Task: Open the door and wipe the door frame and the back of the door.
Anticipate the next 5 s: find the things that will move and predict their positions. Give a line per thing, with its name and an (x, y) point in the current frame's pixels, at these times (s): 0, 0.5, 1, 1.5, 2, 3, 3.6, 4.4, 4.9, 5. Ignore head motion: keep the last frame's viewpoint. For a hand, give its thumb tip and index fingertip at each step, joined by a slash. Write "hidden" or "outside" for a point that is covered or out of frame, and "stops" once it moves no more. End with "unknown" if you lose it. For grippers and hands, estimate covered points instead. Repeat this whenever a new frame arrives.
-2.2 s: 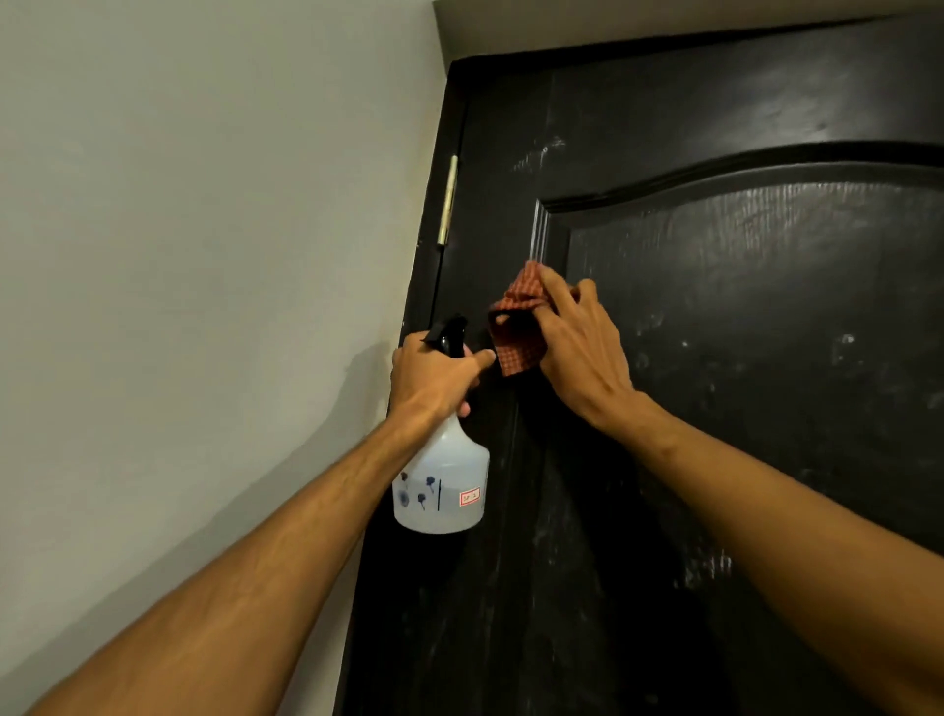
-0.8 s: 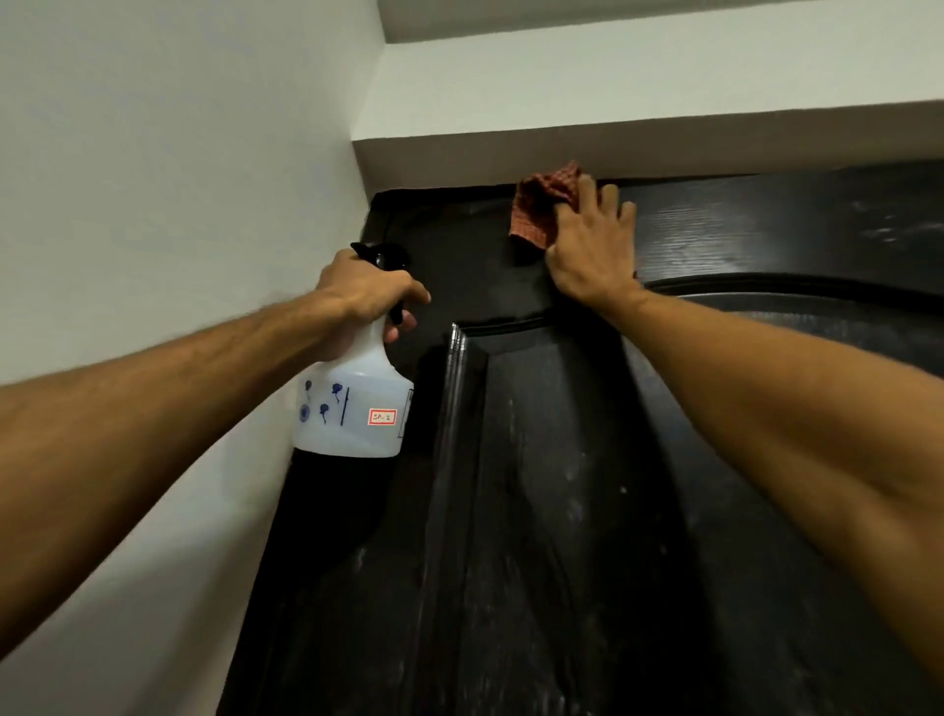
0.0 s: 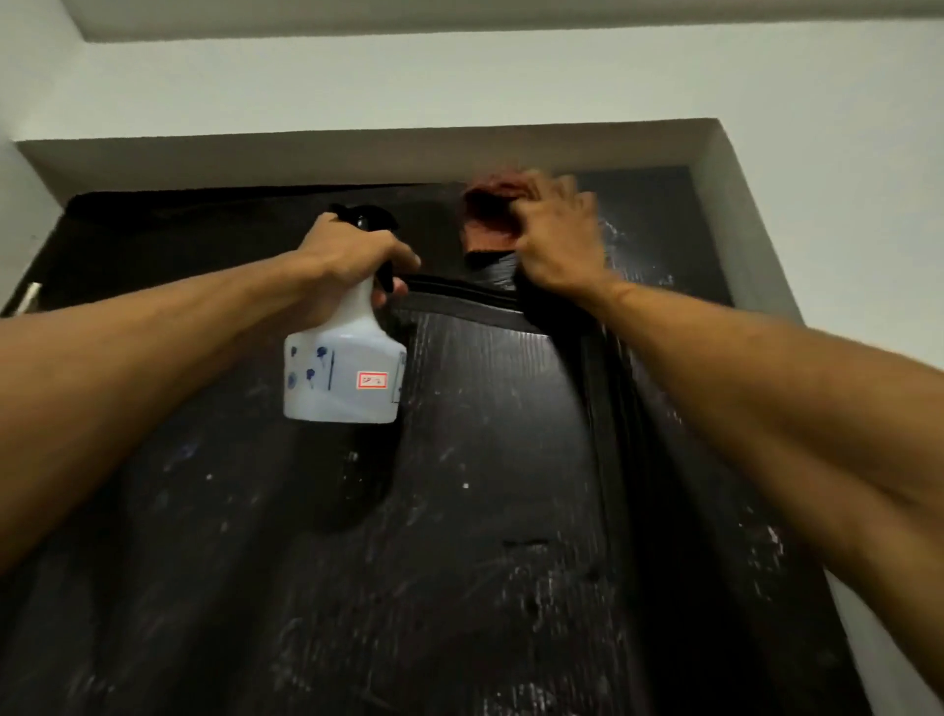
white spray bottle with black trigger: (348, 340) (494, 331) (381, 352) (124, 320) outside (394, 305) (541, 305) (186, 571) outside outside
red checkered cloth: (500, 216) (653, 188) (533, 262) (251, 234) (133, 256) (572, 187) (635, 240) (573, 342) (311, 437) (265, 433)
left hand: (414, 260)/(404, 264) (567, 258)/(560, 258) (445, 278)/(441, 282) (176, 249)/(182, 252) (56, 266)/(54, 264) (465, 235)/(459, 240) (615, 230)/(601, 229) (306, 443)/(298, 456) (80, 493)/(71, 501) (45, 495)/(37, 502)
right hand: (530, 236)/(519, 217) (665, 221)/(664, 202) (565, 289)/(551, 266) (271, 252)/(276, 230) (148, 274)/(146, 246) (596, 208)/(587, 184) (644, 272)/(627, 244) (582, 376)/(577, 346) (273, 488)/(288, 463) (237, 470)/(255, 451)

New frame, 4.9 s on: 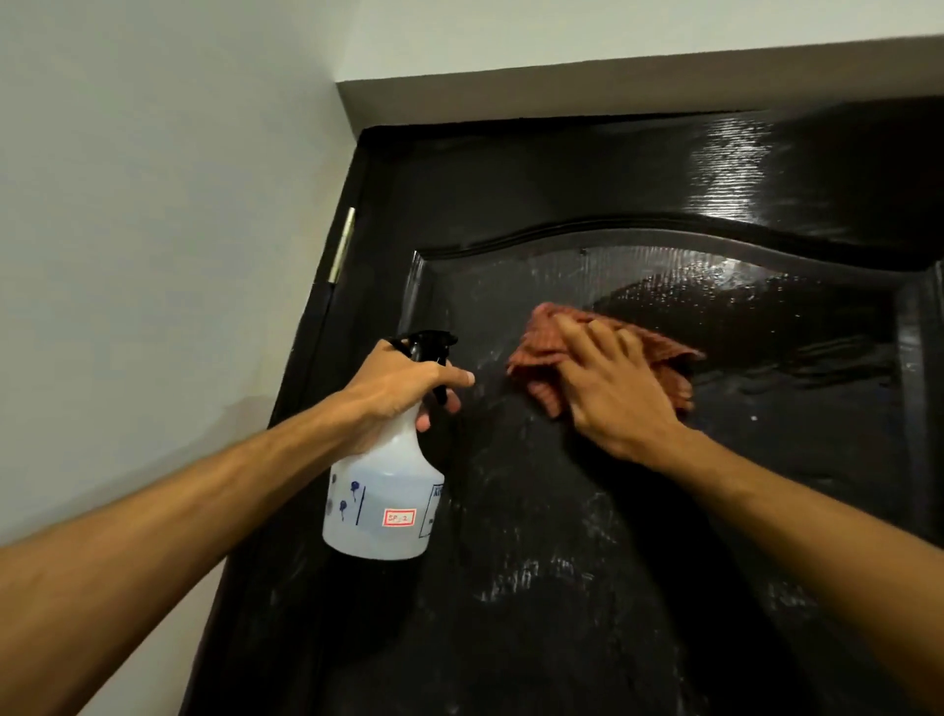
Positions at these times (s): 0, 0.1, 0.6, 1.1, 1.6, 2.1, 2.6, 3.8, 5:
white spray bottle with black trigger: (389, 468) (367, 464) (265, 446) (214, 446) (225, 462) (380, 458) (497, 447) (813, 481) outside
red checkered cloth: (593, 356) (550, 348) (463, 280) (375, 274) (433, 303) (530, 362) (613, 291) outside outside
left hand: (469, 377)/(455, 381) (446, 374)/(435, 378) (334, 361)/(325, 361) (285, 363)/(280, 369) (303, 376)/(293, 383) (457, 371)/(449, 377) (569, 357)/(561, 365) (933, 389)/(904, 390) outside
right hand: (567, 393)/(565, 374) (534, 375)/(536, 361) (424, 316)/(432, 290) (333, 313)/(347, 285) (406, 357)/(407, 329) (491, 425)/(493, 409) (585, 336)/(586, 321) outside/(934, 317) outside

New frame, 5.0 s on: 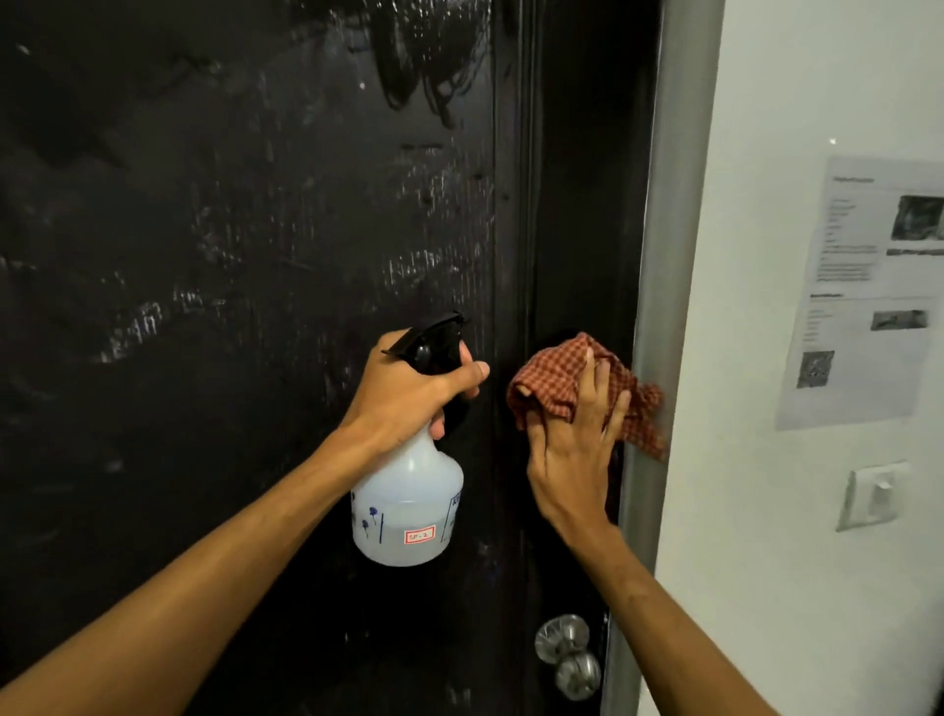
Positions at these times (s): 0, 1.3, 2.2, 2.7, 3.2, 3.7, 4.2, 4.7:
white spray bottle with black trigger: (410, 465) (406, 650) (230, 579) (166, 504) outside outside outside outside
red checkered cloth: (581, 390) (536, 534) (407, 422) (376, 271) (210, 209) outside outside outside
left hand: (480, 365)/(467, 371) (455, 546)/(443, 550) (286, 447)/(275, 459) (222, 375)/(207, 390) (23, 372)/(4, 383) outside outside outside
right hand: (537, 408)/(551, 364) (488, 540)/(484, 528) (363, 466)/(362, 434) (327, 327)/(345, 320) (169, 278)/(198, 275) outside outside outside

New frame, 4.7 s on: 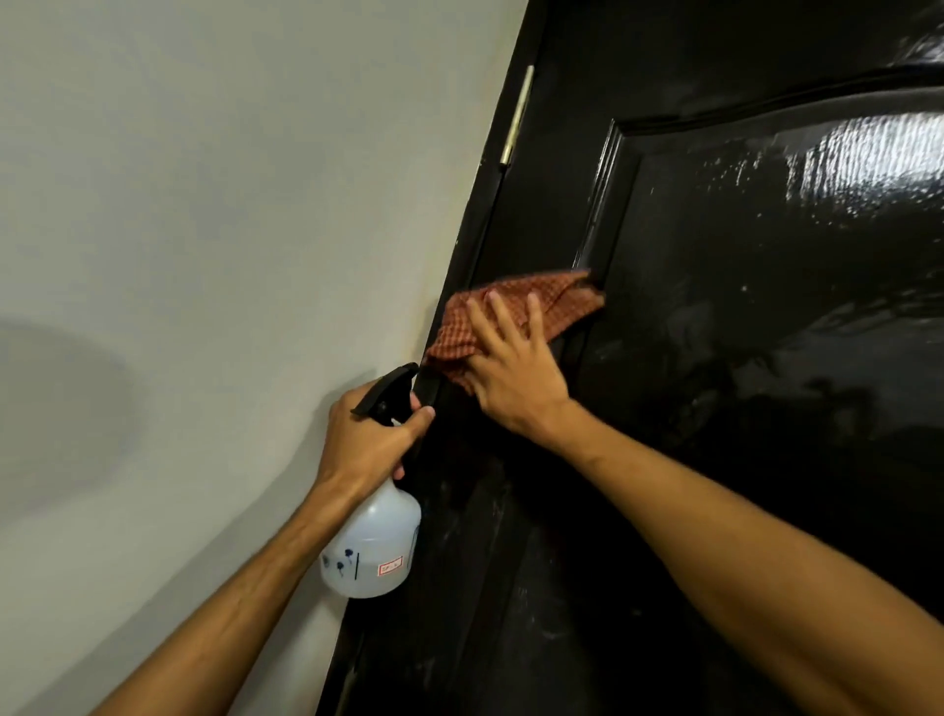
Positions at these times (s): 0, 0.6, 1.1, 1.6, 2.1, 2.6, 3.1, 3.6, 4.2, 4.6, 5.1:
white spray bottle with black trigger: (373, 503) (440, 449) (502, 399) (587, 364) (800, 333) outside outside (810, 496) (668, 477) (886, 600) outside
red checkered cloth: (509, 319) (560, 316) (621, 187) (728, 141) outside outside outside outside (812, 285) outside outside
left hand: (428, 403)/(415, 407) (497, 349)/(487, 350) (569, 300)/(556, 304) (664, 267)/(651, 272) (926, 228)/(899, 242) outside outside (930, 392)/(895, 403) (761, 375)/(741, 380) outside outside
right hand: (464, 380)/(465, 353) (537, 366)/(535, 324) (595, 236)/(590, 185) (697, 177)/(697, 153) outside outside outside (904, 380)/(891, 397) (762, 336)/(760, 335) outside outside

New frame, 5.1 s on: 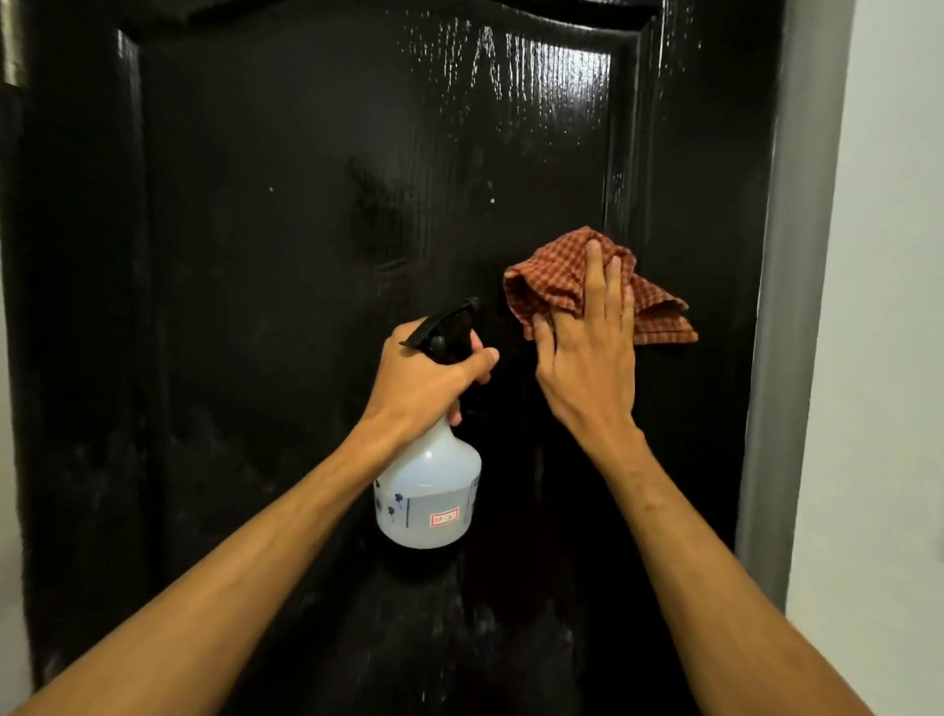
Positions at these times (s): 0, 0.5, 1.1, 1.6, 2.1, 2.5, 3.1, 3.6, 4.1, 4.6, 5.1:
white spray bottle with black trigger: (431, 449) (375, 512) (110, 528) (21, 552) (109, 575) (259, 594) (445, 623) (353, 678) (166, 696) (24, 687) outside
red checkered cloth: (588, 288) (572, 372) (294, 369) (201, 416) (305, 445) (413, 458) (573, 485) (533, 520) (366, 555) (223, 539) (105, 477)
left hand: (488, 349)/(476, 359) (430, 409)/(414, 418) (174, 425)/(159, 433) (81, 450)/(72, 451) (172, 473)/(161, 478) (311, 496)/(302, 494) (488, 524)/(478, 524) (397, 566)/(386, 572) (222, 580)/(209, 582) (102, 577)/(73, 573) (20, 566)/outside
right hand: (548, 318)/(552, 307) (512, 381)/(525, 382) (237, 399)/(255, 390) (158, 462)/(170, 432) (258, 480)/(267, 455) (367, 493)/(374, 467) (535, 511)/(542, 464) (475, 534)/(491, 529) (317, 587)/(322, 552) (183, 576)/(187, 531) (65, 521)/(75, 486)

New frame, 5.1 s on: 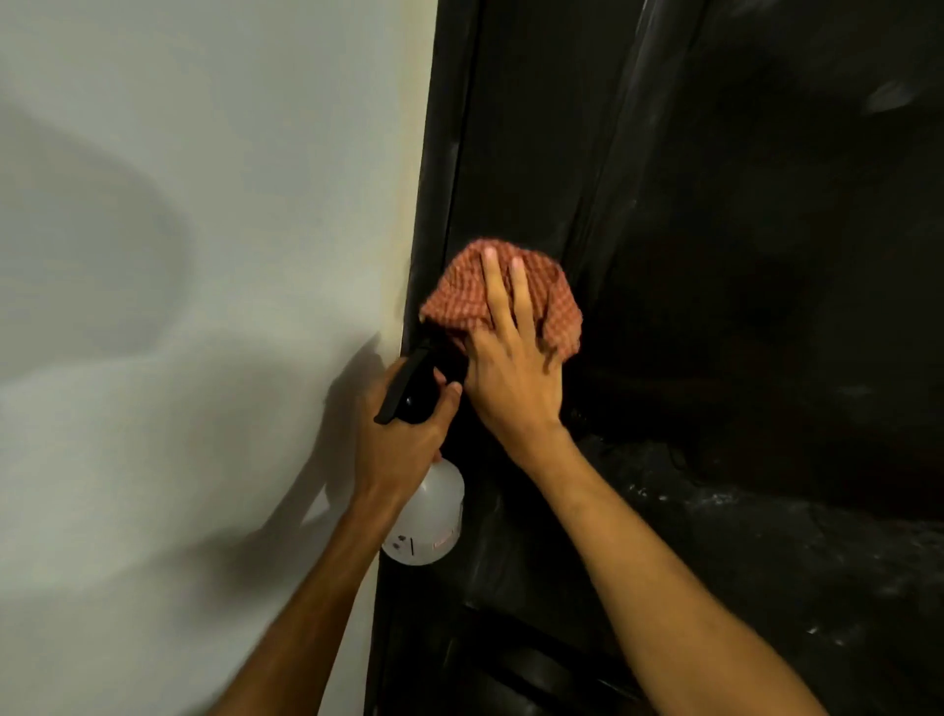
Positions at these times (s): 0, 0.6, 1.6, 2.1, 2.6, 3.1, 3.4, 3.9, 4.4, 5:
white spray bottle with black trigger: (420, 475) (390, 491) (667, 587) (866, 671) outside outside (715, 703) (558, 679) (422, 660) (368, 676)
red checkered cloth: (503, 298) (543, 224) (807, 456) outside outside outside (913, 581) (723, 510) (515, 482) (428, 556)
left hand: (459, 382)/(439, 365) (423, 393)/(412, 392) (707, 486)/(697, 486) (920, 569)/(904, 565) outside (870, 646)/(864, 654) (746, 601)/(740, 607) (589, 575)/(589, 574) (455, 563)/(448, 561) (401, 586)/(390, 565)
right hand: (470, 339)/(469, 300) (515, 278)/(506, 249) (747, 481)/(752, 441) (904, 579)/(904, 548) outside outside (840, 574)/(847, 550) (663, 525)/(670, 490) (509, 531)/(486, 500) (420, 602)/(423, 563)

